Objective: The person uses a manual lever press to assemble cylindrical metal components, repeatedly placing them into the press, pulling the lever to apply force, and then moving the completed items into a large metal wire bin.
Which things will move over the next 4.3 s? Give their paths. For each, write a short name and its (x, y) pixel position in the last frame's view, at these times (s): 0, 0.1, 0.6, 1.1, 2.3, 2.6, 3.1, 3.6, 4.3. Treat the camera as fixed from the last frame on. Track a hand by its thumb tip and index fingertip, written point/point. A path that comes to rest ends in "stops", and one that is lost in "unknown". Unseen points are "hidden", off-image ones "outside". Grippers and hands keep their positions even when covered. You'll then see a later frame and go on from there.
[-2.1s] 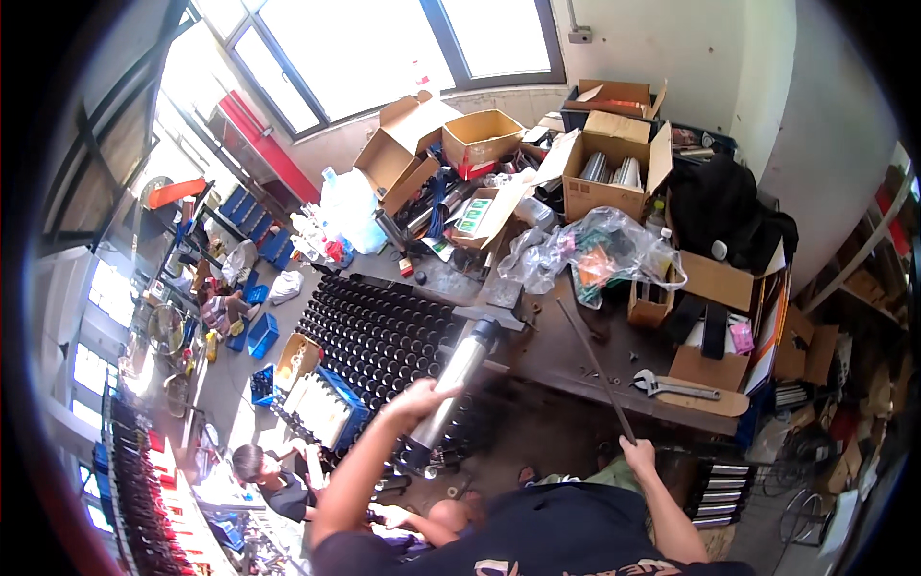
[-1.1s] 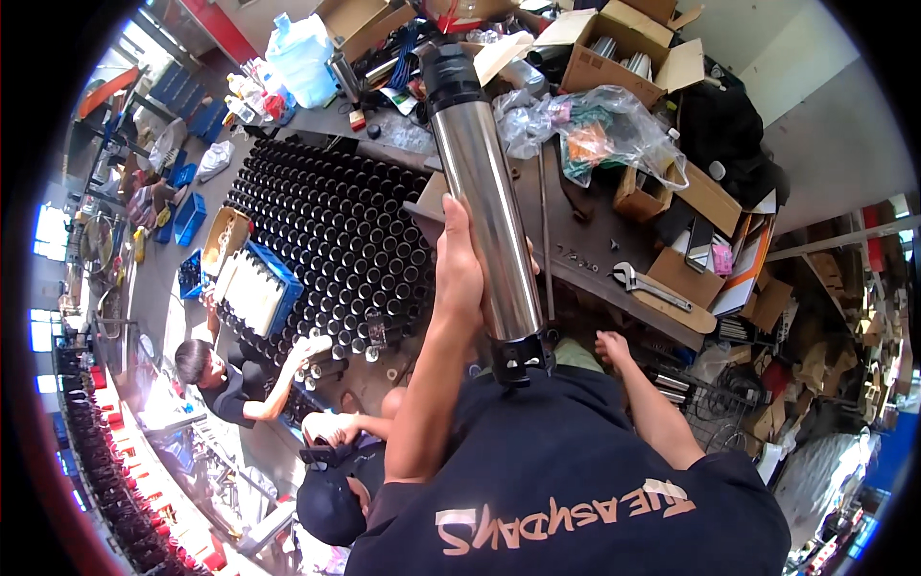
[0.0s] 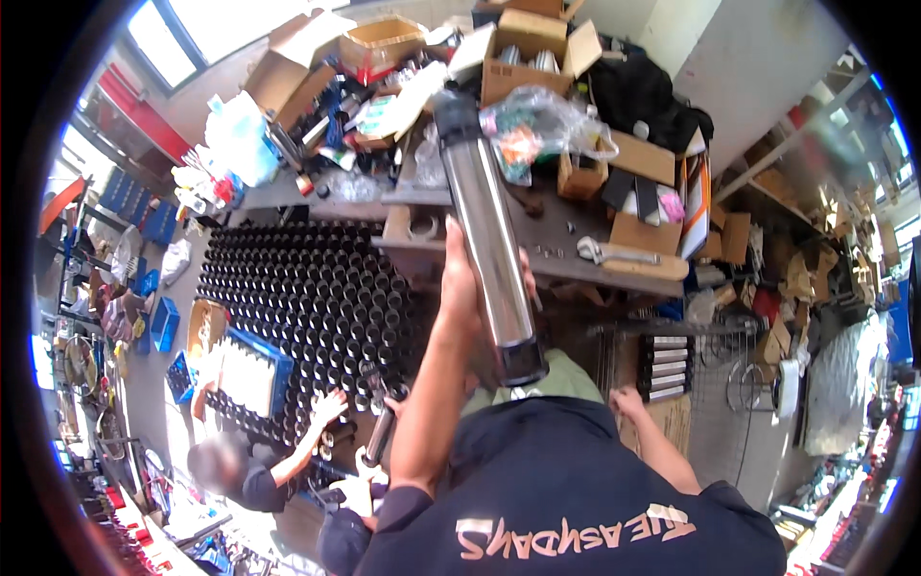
steel cylinder with black end caps: (488, 238) (492, 246) (662, 283) (664, 407) stops
steel cylinder with black end caps: hidden hidden hidden hidden hidden hidden (439, 384) (317, 257) (388, 164)
long dark metal lever rod: (507, 228) (507, 228) (507, 228) (507, 228) (507, 228) (507, 224) (507, 219) (530, 231) (534, 230)
left hand: (444, 224)/(516, 242) (447, 227)/(522, 232) (637, 265)/(652, 298) (602, 408)/(592, 400) (457, 389)/(445, 391) (415, 379)/(400, 381) (445, 431)/(445, 431) (334, 257)/(314, 244) (395, 142)/(386, 128)
right hand: (610, 391)/(611, 399) (611, 397)/(610, 404) (639, 366)/(634, 346) (645, 406)/(641, 413) (565, 311)/(565, 307) (545, 294)/(544, 291) (563, 296)/(564, 302) (586, 292)/(599, 302) (590, 327)/(601, 340)

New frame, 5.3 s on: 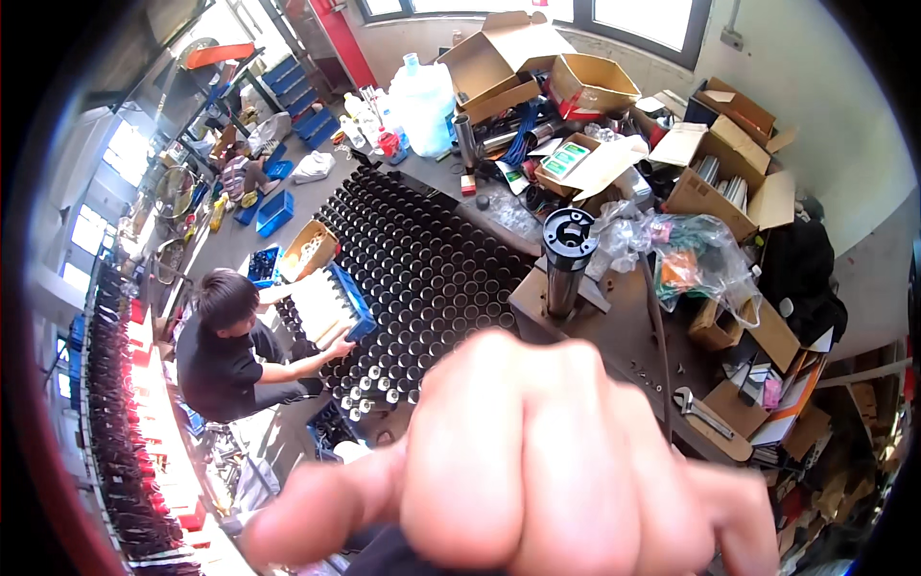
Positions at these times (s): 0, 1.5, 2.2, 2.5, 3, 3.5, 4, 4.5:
steel cylinder with black end caps: (564, 274) (579, 263) (565, 241) (587, 259) (605, 285) (570, 268) (555, 265) (555, 255)
long dark metal lever rod: (661, 346) (656, 351) (594, 298) (360, 306) (713, 235) (654, 284) (519, 255) (528, 265)
left hand: (303, 525)/(433, 543) (593, 275)/(587, 243) (593, 241)/(565, 221) (618, 260)/(590, 235) (638, 267)/(621, 248) (596, 258)/(564, 242) (538, 291)/(564, 245) (468, 361)/(452, 366)
right hand: (662, 440)/(662, 457) (655, 448)/(657, 457) (645, 432)/(656, 402) (423, 375)/(393, 377) (673, 157)/(668, 162) (720, 351)/(751, 335) (402, 366)/(399, 376) (581, 167)/(585, 160)

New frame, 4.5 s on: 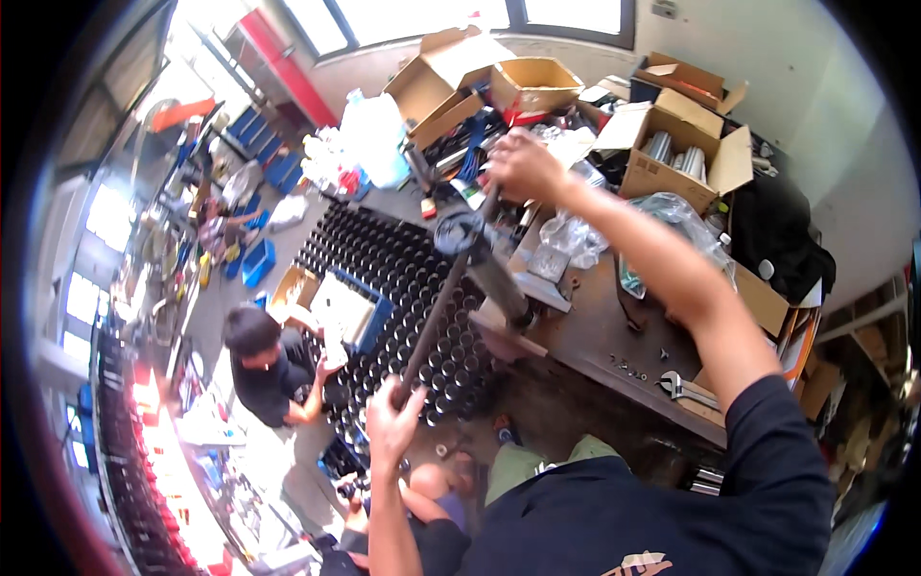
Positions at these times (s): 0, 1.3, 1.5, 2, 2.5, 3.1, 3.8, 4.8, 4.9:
steel cylinder with black end caps: (488, 271) (488, 271) (488, 271) (482, 274) (480, 328) (520, 357) (532, 338) (544, 357) (543, 357)
long dark metal lever rod: (443, 295) (539, 255) (527, 271) (605, 329) (619, 384) (604, 352) stops
left hand: (422, 392)/(409, 399) (452, 193)/(440, 187) (438, 187)/(439, 179) (471, 286)/(497, 256) (475, 345)/(463, 342) (483, 327)/(546, 363) (497, 321)/(571, 349) (510, 326)/(587, 339) (509, 327)/(587, 340)
right hand: (499, 182)/(502, 174) (603, 343)/(625, 346) (564, 370)/(576, 379) (677, 385)/(684, 384) (626, 458)/(631, 463) (609, 402)/(599, 409) (642, 439)/(637, 442) (615, 462)/(616, 465) (614, 464)/(615, 467)

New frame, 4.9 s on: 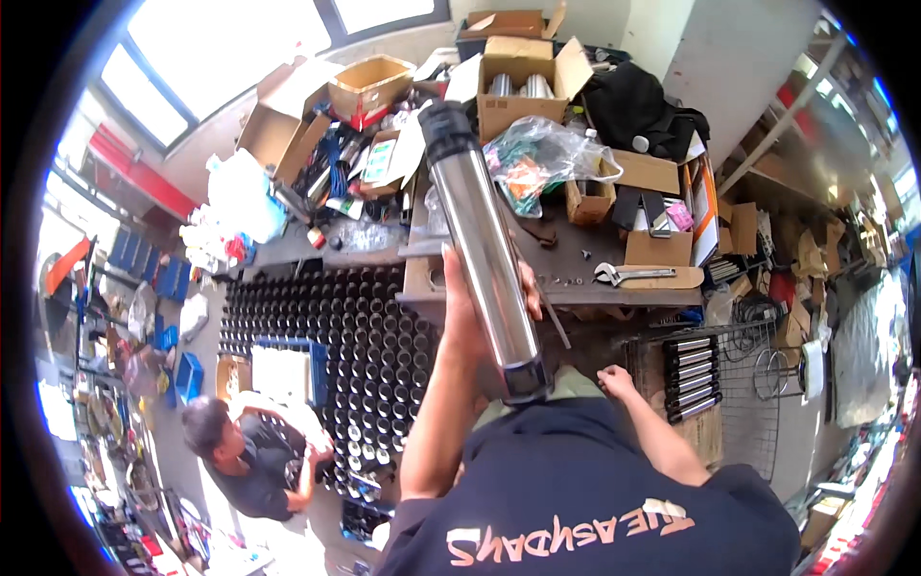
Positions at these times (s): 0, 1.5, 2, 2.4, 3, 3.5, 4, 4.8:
steel cylinder with black end caps: (482, 252) (708, 412) (695, 386) hidden hidden hidden hidden hidden
steel cylinder with black end caps: hidden hidden hidden hidden (471, 458) (394, 249) (411, 223) (424, 214)
long dark metal lever rod: (540, 285) (540, 285) (540, 285) (540, 272) (541, 257) (564, 249) (569, 260) (467, 210)
left hand: (439, 251)/(512, 234) (563, 427)/(550, 429) (521, 422)/(511, 426) (464, 404)/(454, 409) (463, 460)/(453, 454) (392, 228)/(373, 225) (422, 215)/(413, 192) (447, 208)/(412, 193)
right hand: (600, 371)/(602, 374) (683, 421)/(682, 423) (658, 378)/(654, 381) (582, 319)/(580, 317) (582, 325)/(581, 324) (606, 311)/(618, 318) (630, 333)/(641, 342) (603, 282)/(595, 252)

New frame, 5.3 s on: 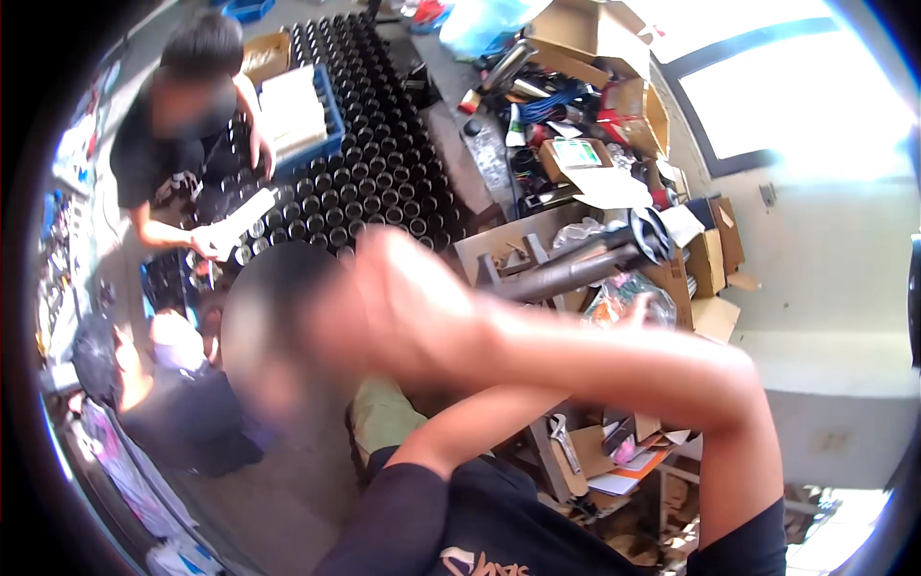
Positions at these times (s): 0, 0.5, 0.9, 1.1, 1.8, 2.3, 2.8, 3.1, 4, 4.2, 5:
steel cylinder with black end caps: (576, 265) (576, 265) (576, 265) (576, 265) (576, 265) (576, 265) (604, 339) (675, 356) (583, 360) (577, 363) (601, 354)
long dark metal lever rod: (635, 317) (664, 312) (612, 232) (579, 189) (610, 249) (611, 248) (632, 352) (572, 362) (545, 357) (544, 359) (547, 368)
left hand: (668, 333)/(657, 321) (643, 345)/(617, 369) (558, 280)/(553, 255) (559, 208)/(544, 183) (577, 164)/(561, 167) (560, 184)/(531, 168) (618, 336)/(636, 334) (671, 366)/(702, 373) (596, 337)/(606, 357) (585, 338)/(610, 358) (603, 337)/(639, 365)
right hand: (379, 318)/(367, 299) (656, 158)/(652, 159) (652, 166)/(646, 171) (683, 206)/(681, 201) (702, 310)/(690, 316) (687, 344)/(676, 350) (619, 430)/(601, 437) (539, 412)/(517, 434) (492, 386)/(483, 393) (492, 388)/(479, 391) (497, 395)/(482, 396)

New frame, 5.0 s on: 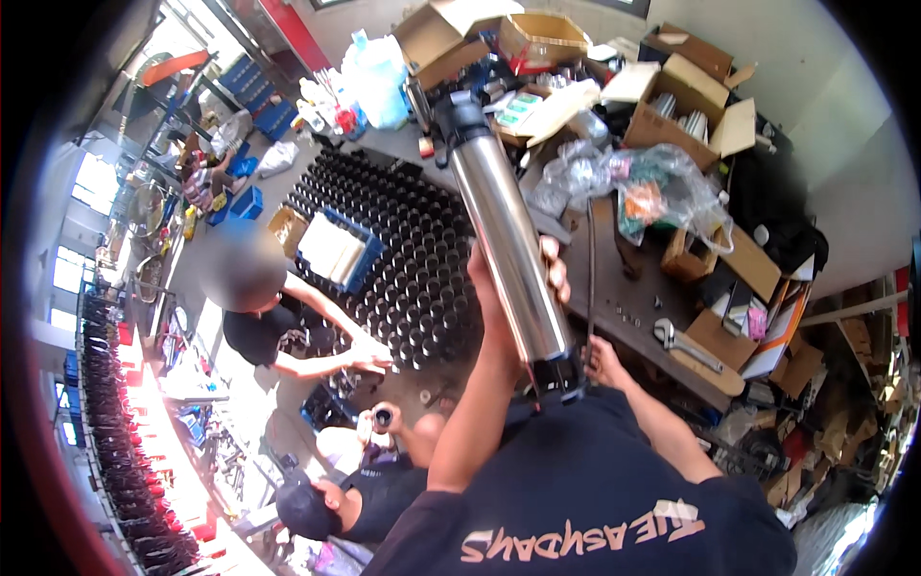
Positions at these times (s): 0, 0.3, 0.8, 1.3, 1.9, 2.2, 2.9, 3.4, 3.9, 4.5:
steel cylinder with black end caps: (508, 248) (517, 244) (515, 227) (519, 241) (523, 234) (522, 235) (504, 238) (496, 233) (483, 247) (634, 269)
left hand: (476, 238)/(534, 232) (477, 233)/(539, 230) (465, 229)/(516, 205) (481, 219)/(527, 236) (482, 209)/(532, 227) (481, 215)/(538, 231) (461, 222)/(523, 217) (453, 221)/(521, 219) (442, 228)/(507, 236) (598, 342)/(589, 273)
right hand: (592, 336)/(585, 345) (590, 334)/(585, 343) (594, 339)/(589, 344) (627, 376)/(630, 384) (627, 377)/(629, 379) (625, 368)/(626, 369) (612, 365)/(614, 363) (623, 398)/(628, 398) (620, 394)/(624, 396) (679, 241)/(698, 218)

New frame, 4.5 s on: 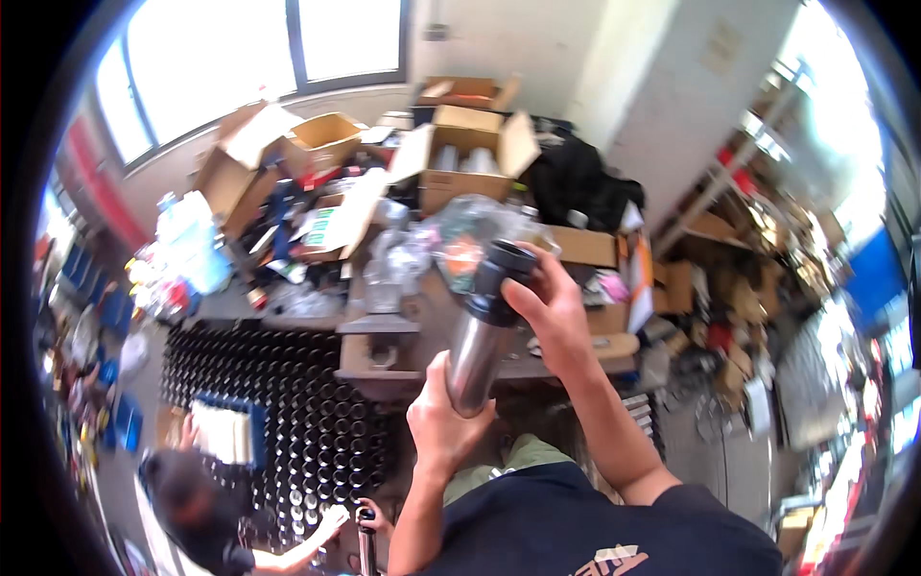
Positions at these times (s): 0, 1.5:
steel cylinder with black end caps: (482, 334) (637, 489)
left hand: (489, 401)/(449, 354) (540, 489)/(529, 490)
right hand: (506, 291)/(513, 261) (630, 493)/(632, 495)

